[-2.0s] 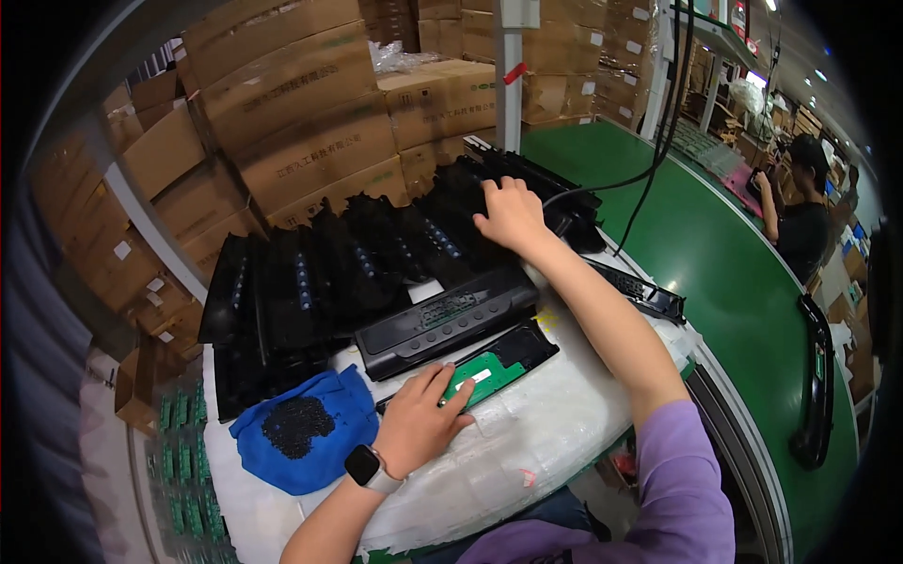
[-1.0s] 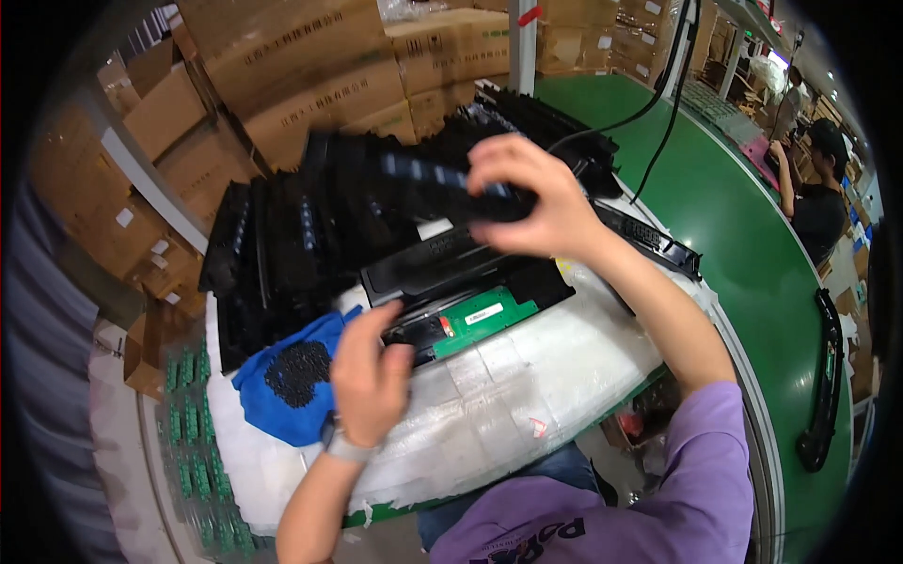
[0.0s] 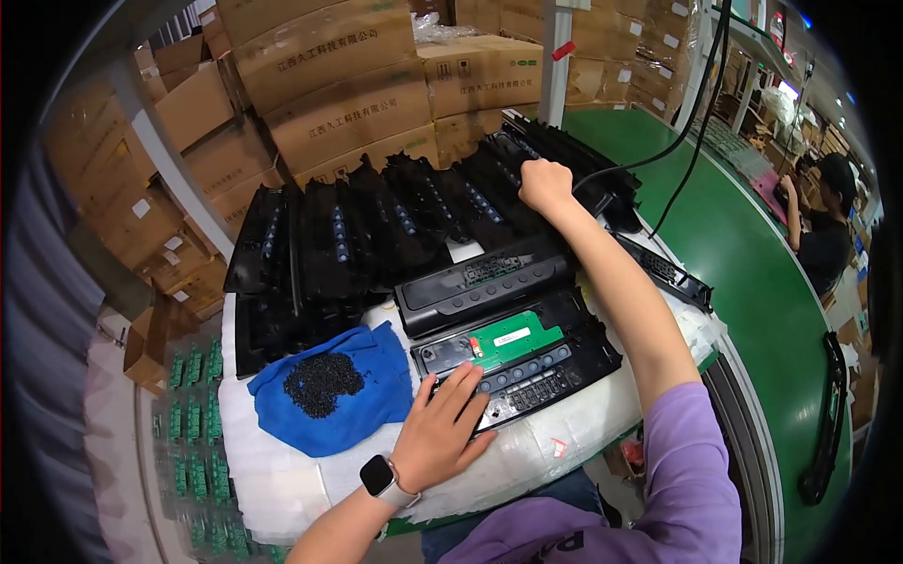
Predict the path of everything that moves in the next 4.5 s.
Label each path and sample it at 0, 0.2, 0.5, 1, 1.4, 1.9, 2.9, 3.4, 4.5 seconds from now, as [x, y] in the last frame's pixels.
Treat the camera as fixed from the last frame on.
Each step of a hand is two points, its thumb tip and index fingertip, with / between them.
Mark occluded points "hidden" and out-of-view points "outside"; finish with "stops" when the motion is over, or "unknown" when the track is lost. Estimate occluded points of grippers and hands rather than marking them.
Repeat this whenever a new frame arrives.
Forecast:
black plastic panel housing with buttons: [514, 175] [512, 170] [500, 214] [537, 443] [530, 443] [537, 446] stops
green circuit board: hidden hidden hidden hidden hidden hidden [217, 488] [431, 500] [547, 379]
green circuit board: hidden hidden hidden hidden hidden hidden [210, 495] [378, 508] [455, 406]
left hand: [489, 435]/[486, 399] [490, 436]/[485, 399] [455, 425]/[427, 371] [500, 499]/[498, 461] [359, 495]/[342, 474] [233, 481]/[216, 476] [217, 499]/[209, 498] [400, 524]/[389, 500] [468, 422]/[468, 397]
right hand: [531, 186]/[533, 180] [537, 169]/[539, 167] [561, 220]/[559, 211] [582, 402]/[575, 390] [563, 425]/[558, 412] [397, 500]/[382, 492] [391, 501]/[371, 496] [461, 530]/[454, 492] [566, 394]/[576, 393]

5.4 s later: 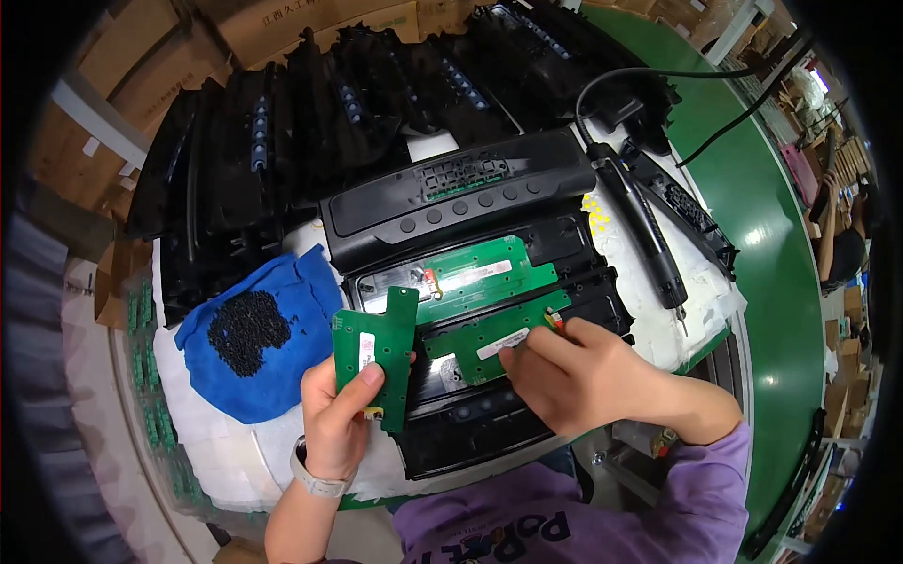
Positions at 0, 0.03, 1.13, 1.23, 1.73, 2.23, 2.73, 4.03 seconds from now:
green circuit board: [374, 355] [374, 356] [382, 356] [384, 357] [365, 366] [497, 478] [503, 522] [513, 406]
left hand: [374, 369]/[397, 354] [375, 368]/[397, 354] [379, 370]/[392, 350] [380, 370]/[393, 350] [374, 391]/[385, 372] [490, 481]/[490, 457] [490, 482]/[470, 443] [464, 462]/[488, 436]
right hand: [542, 366]/[530, 357] [542, 367]/[531, 358] [529, 368]/[527, 352] [525, 369]/[520, 355] [527, 376]/[526, 364] [566, 471]/[550, 462] [541, 491]/[521, 494] [544, 432]/[549, 407]

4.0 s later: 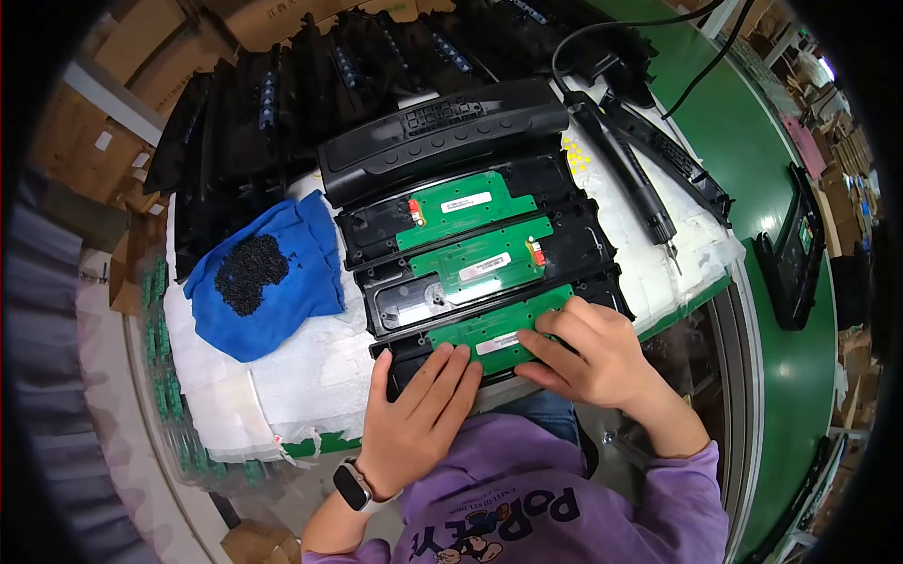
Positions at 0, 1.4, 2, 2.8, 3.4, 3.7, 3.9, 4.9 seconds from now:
black corded electric screwdriver: [622, 169] [619, 159] [585, 11] [533, 14] [536, 28] [536, 30] [541, 31] [451, 40]
handful of small black screws: hidden [252, 264] [288, 261] [361, 258] [359, 260] [352, 261] [347, 259] hidden
left hand: [450, 399]/[473, 370] [229, 256]/[245, 249] [391, 215]/[406, 212] [383, 251]/[395, 232] [400, 262]/[397, 241] [396, 266]/[391, 244] [388, 259]/[385, 240] [313, 212]/[332, 204]
right hand: [533, 369]/[533, 336] [612, 170]/[624, 141] [602, 10]/outside outside outside outside outside [369, 59]/[377, 52]

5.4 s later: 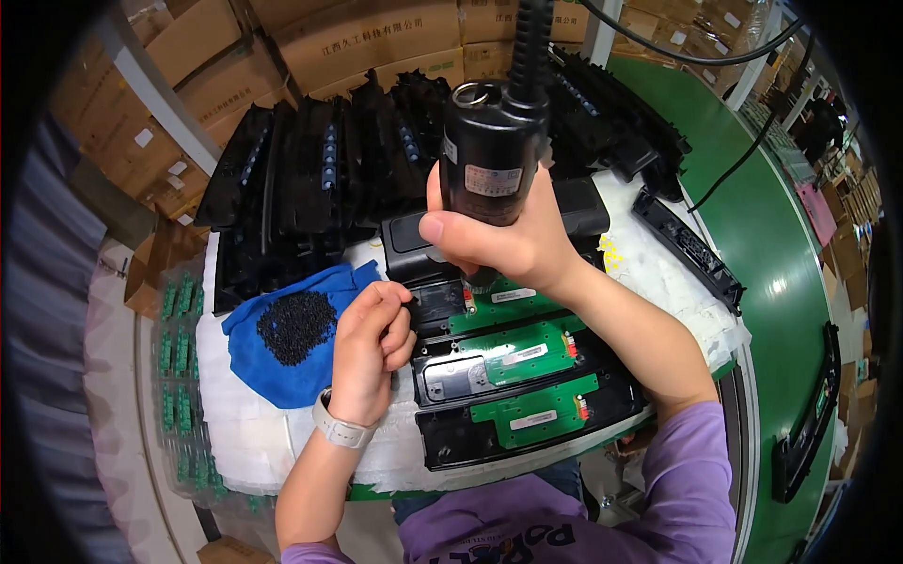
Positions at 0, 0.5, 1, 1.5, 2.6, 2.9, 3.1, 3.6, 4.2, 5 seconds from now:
black corded electric screwdriver: [491, 183] [635, 191] [622, 208] [581, 166] [648, 203] [654, 221] [653, 230] [649, 239] [608, 178] [526, 227]
left hand: [392, 293]/[407, 296] [434, 312]/[449, 322] [449, 333]/[453, 330] [389, 291]/[405, 285] [441, 327]/[447, 328] [431, 315]/[451, 339] [425, 314]/[453, 340] [434, 321]/[449, 338] [391, 291]/[405, 297] [406, 288]/[420, 286]
right hand: [430, 244]/[443, 226] [678, 137]/[622, 115] [672, 147]/[590, 134] [520, 178]/[517, 166] [708, 146]/[627, 121] [730, 207]/[635, 162] [721, 236]/[622, 182] [689, 245]/[598, 194] [552, 192]/[527, 174] [460, 291]/[469, 251]

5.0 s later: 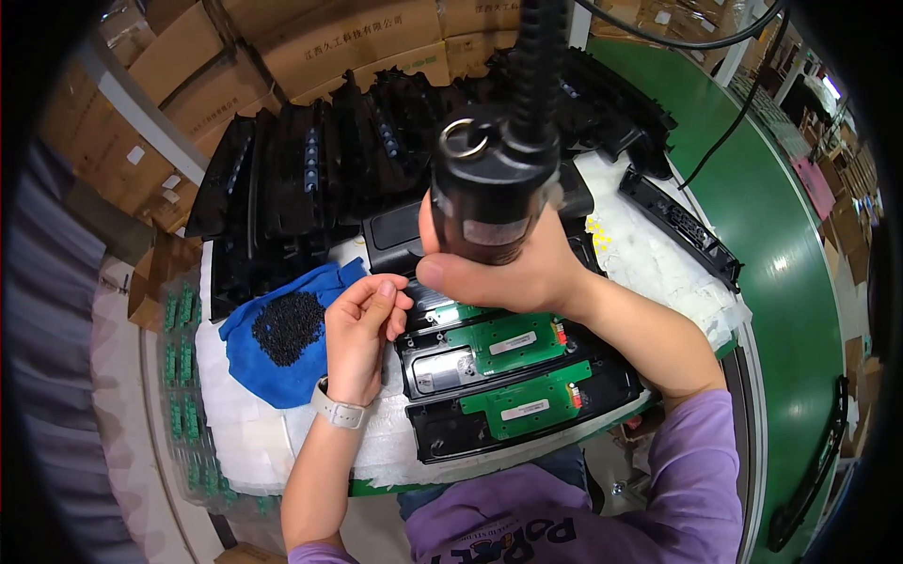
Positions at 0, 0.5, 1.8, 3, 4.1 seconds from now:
black corded electric screwdriver: [490, 211] [596, 177] [529, 233] [601, 205] [488, 225]
left hand: [389, 284]/[403, 280] [425, 320]/[433, 307] [365, 279]/[388, 288] [433, 328]/[440, 314] [361, 287]/[375, 279]
right hand: [425, 281]/[434, 240] [639, 113]/[570, 111] [449, 313]/[447, 262] [641, 172]/[581, 142] [412, 279]/[419, 241]

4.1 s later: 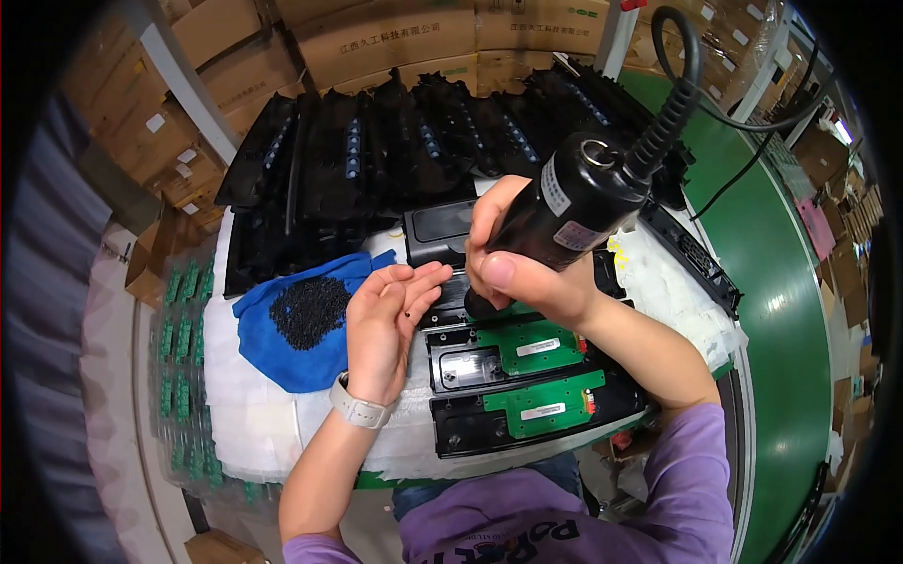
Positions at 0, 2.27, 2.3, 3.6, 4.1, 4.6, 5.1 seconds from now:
black corded electric screwdriver: [553, 226] [606, 203] [606, 203] [610, 249] [665, 208] [677, 206] [679, 202]
left hand: [397, 276]/[412, 270] [432, 289]/[449, 287] [430, 288]/[446, 286] [415, 307]/[448, 279] [439, 324]/[453, 318] [445, 314]/[453, 309] [446, 315]/[454, 312]
right hand: [481, 265]/[485, 233] [550, 242]/[536, 220] [547, 244]/[535, 221] [602, 305]/[549, 282] [666, 214]/[616, 222] [680, 202]/[633, 215] [683, 196]/[633, 206]

